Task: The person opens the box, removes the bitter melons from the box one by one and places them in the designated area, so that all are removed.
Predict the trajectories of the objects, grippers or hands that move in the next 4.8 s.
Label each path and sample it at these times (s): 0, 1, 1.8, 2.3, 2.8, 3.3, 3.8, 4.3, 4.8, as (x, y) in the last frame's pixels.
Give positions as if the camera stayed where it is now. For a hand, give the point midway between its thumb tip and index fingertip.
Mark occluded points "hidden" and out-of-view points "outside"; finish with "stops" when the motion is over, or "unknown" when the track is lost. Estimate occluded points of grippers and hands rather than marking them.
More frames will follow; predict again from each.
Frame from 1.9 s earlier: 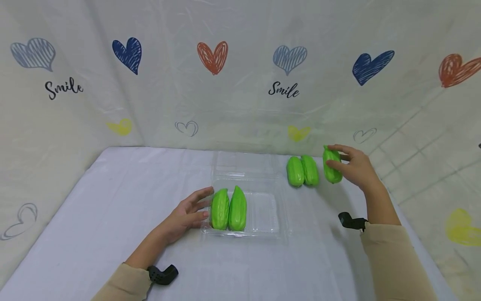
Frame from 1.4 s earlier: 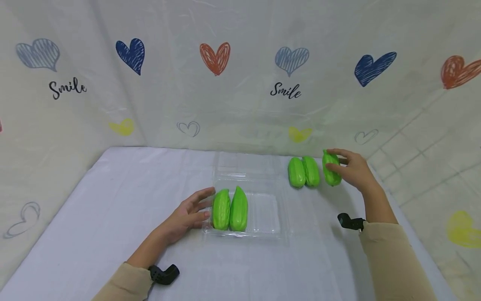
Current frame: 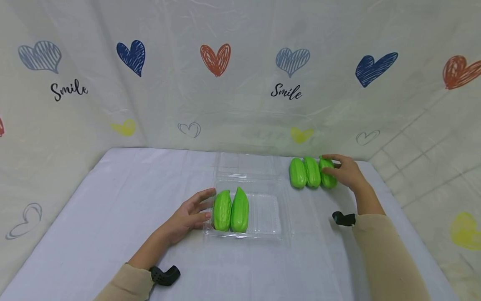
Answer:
right hand: (328, 163) (330, 162) (324, 157) (310, 158) (275, 174) (253, 191) (245, 199) (241, 204) (240, 208)

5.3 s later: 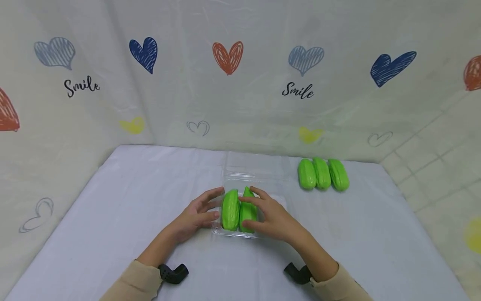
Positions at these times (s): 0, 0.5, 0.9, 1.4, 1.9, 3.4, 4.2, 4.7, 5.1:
green bitter melon: (249, 211) (249, 210) (250, 208) (255, 202) (260, 197) (278, 186) (291, 190) (300, 188) (305, 188)
right hand: (247, 212) (246, 216) (248, 215) (254, 208) (258, 205) (277, 196) (292, 197) (300, 194) (306, 194)

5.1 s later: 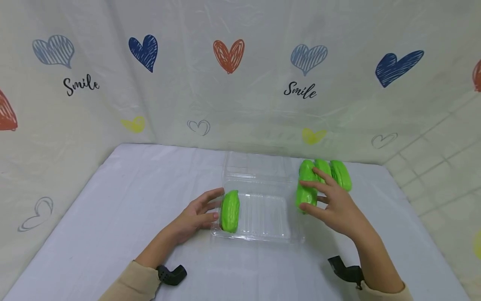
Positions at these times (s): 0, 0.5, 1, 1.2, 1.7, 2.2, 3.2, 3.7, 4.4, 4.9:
green bitter melon: (307, 190) (316, 187) (323, 190) (324, 191) (325, 192) (323, 194) (325, 201) (325, 203) (326, 206) (328, 206)
right hand: (307, 196) (316, 194) (322, 196) (323, 197) (325, 198) (325, 201) (326, 208) (325, 209) stops

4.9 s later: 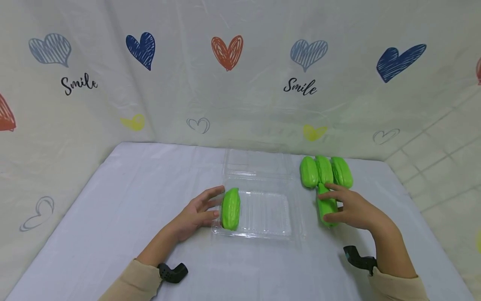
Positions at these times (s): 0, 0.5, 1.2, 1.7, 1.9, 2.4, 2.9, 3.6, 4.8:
right hand: (326, 210) (327, 206) (323, 192) (304, 190) (296, 190) (280, 187) (268, 193) (255, 202) (242, 211)

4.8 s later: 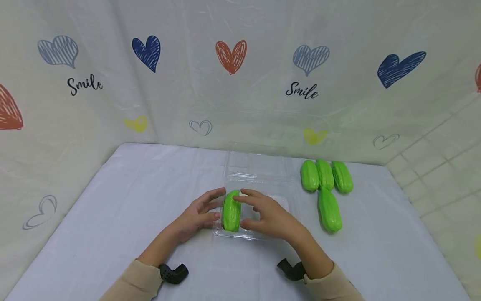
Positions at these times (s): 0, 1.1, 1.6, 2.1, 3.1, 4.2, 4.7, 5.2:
green bitter melon: (232, 211) (235, 210) (236, 210) (237, 210) (238, 210) (256, 207) (262, 207) (271, 201)
right hand: (243, 212) (240, 217) (238, 217) (237, 218) (239, 217) (258, 214) (265, 215) (274, 211)

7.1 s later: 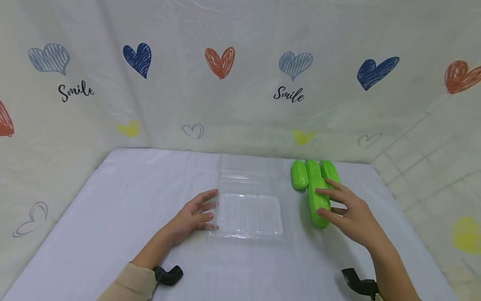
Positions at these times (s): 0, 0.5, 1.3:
green bitter melon: (319, 201) (332, 198) (339, 201)
right hand: (324, 202) (335, 202) (343, 204)

